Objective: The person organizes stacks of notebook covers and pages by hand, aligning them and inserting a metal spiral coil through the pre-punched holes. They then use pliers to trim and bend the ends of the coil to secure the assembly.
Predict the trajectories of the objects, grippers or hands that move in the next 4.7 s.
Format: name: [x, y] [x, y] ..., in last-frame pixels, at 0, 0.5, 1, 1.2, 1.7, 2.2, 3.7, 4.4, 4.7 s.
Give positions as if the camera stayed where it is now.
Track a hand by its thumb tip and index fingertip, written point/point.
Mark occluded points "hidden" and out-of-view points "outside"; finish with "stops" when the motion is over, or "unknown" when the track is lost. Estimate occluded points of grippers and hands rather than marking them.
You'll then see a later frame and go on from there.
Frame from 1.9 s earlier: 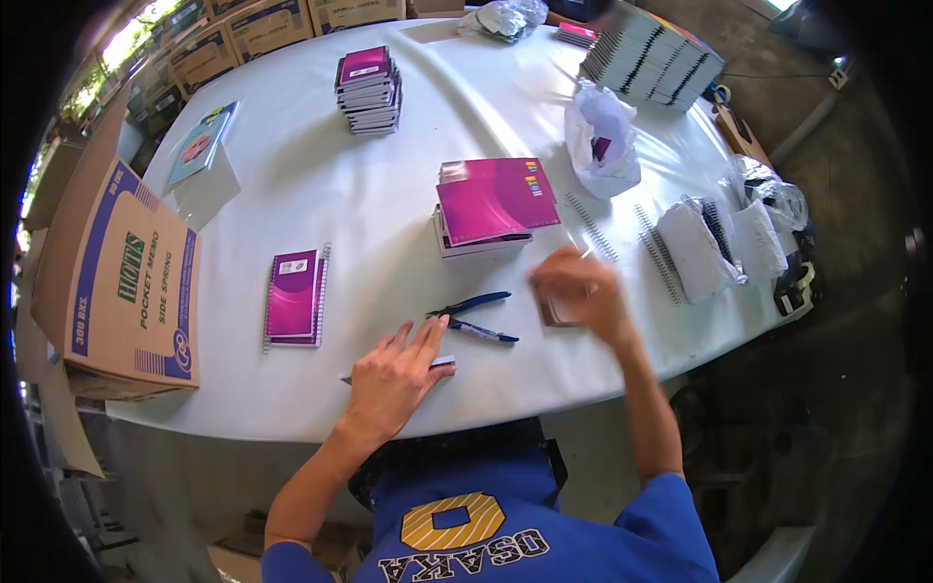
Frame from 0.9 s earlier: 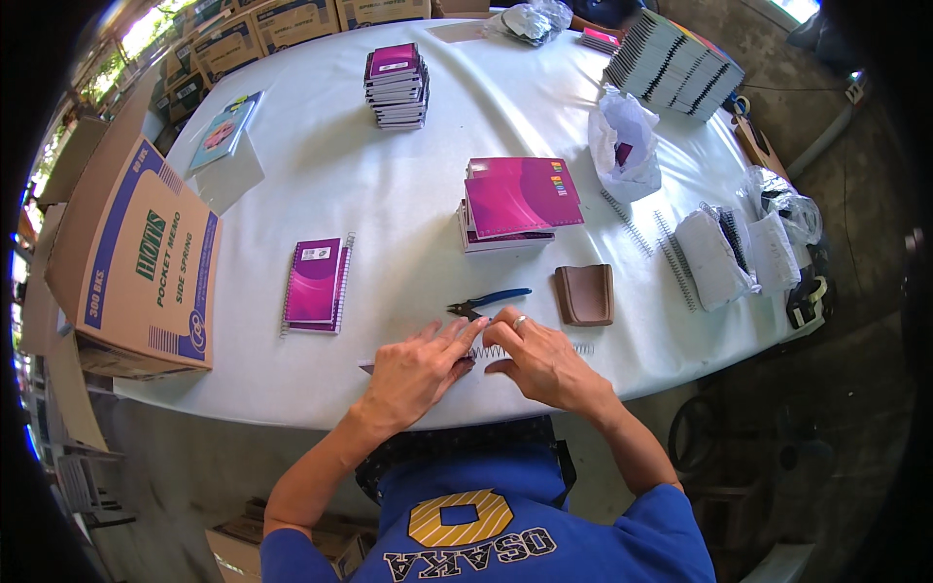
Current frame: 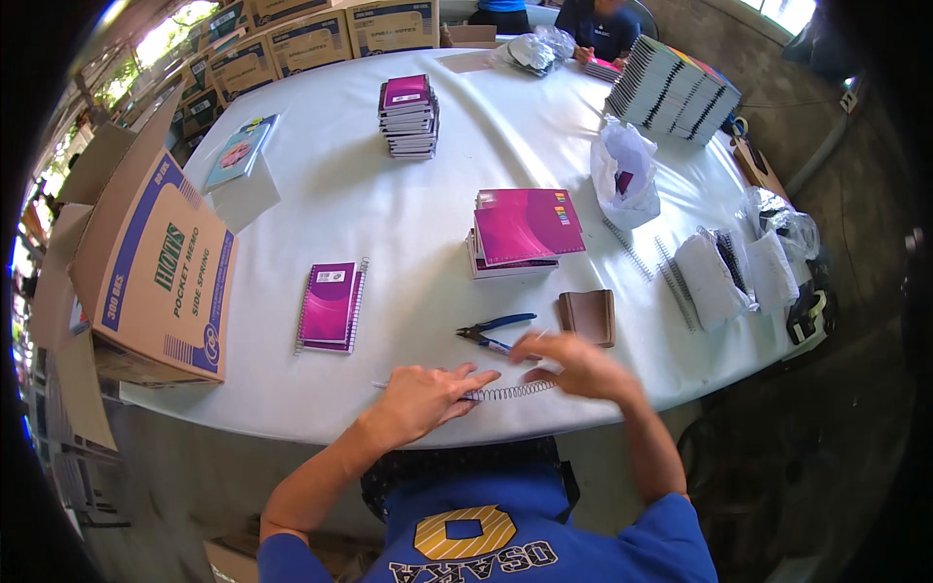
magenta pocket notebook: [430, 391] [416, 382] [429, 370] [440, 367] [430, 367] [431, 363] [455, 346] [406, 313] [410, 313]
metal spiral coil: [510, 392] [508, 383] [504, 371] [501, 369] [494, 363] [492, 363] [468, 339] [424, 309] [425, 309]
brown leather pad: [588, 318] [488, 364] [476, 346] [479, 329] [479, 338] [475, 337] [457, 324] [574, 310] [574, 310]
blue-handled pliers: [493, 332] [493, 332] [493, 332] [493, 332] [493, 332] hidden hidden [502, 320] [449, 357]
left hand: [471, 406]/[491, 369] [448, 395]/[449, 335] [454, 382]/[447, 314] [451, 372]/[446, 307] [433, 379]/[440, 327] [437, 377]/[431, 301] [432, 351]/[416, 296] [420, 346]/[401, 301] [419, 347]/[406, 303]
right hand: [538, 383]/[523, 356] [509, 372]/[482, 360] [503, 358]/[475, 344] [501, 342]/[473, 329] [493, 349]/[474, 335] [491, 347]/[461, 335] [465, 327]/[458, 317] [498, 345]/[486, 315] [445, 379]/[433, 348]

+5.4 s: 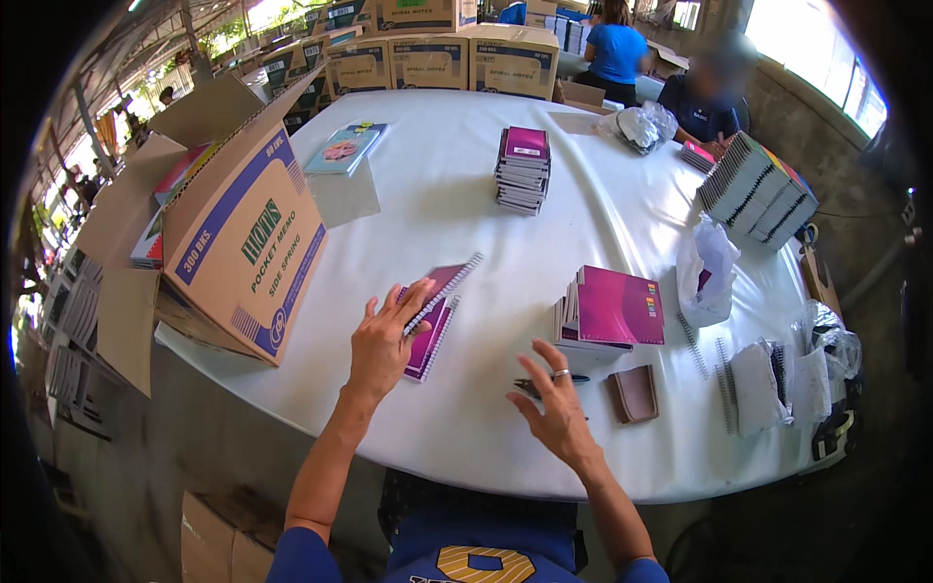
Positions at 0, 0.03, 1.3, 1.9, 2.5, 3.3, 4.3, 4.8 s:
magenta pocket notebook: [430, 294] [426, 292] [417, 329] stops
metal spiral coil: [443, 293] [438, 292] [447, 336] stops
magenta pocket notebook: [621, 309] [621, 309] [524, 423] [502, 420] [501, 417] [500, 418] [502, 421] [499, 431]
metal spiral coil: [694, 345] [694, 345] [694, 345] [694, 345] [663, 340] [591, 409] [608, 432] [583, 463]
left hand: [430, 329]/[431, 283] [426, 330]/[425, 283] [496, 433]/[535, 391] [543, 434]/[544, 374] [537, 429]/[548, 381] [542, 431]/[555, 384] [541, 438]/[568, 396] [529, 462]/[557, 428]
right hand: [518, 396]/[524, 360] [514, 397]/[518, 360] [560, 423]/[585, 399] [522, 429]/[525, 416] [657, 347]/[654, 334] [565, 421]/[558, 412] [560, 438]/[562, 419] [638, 414]/[622, 396]

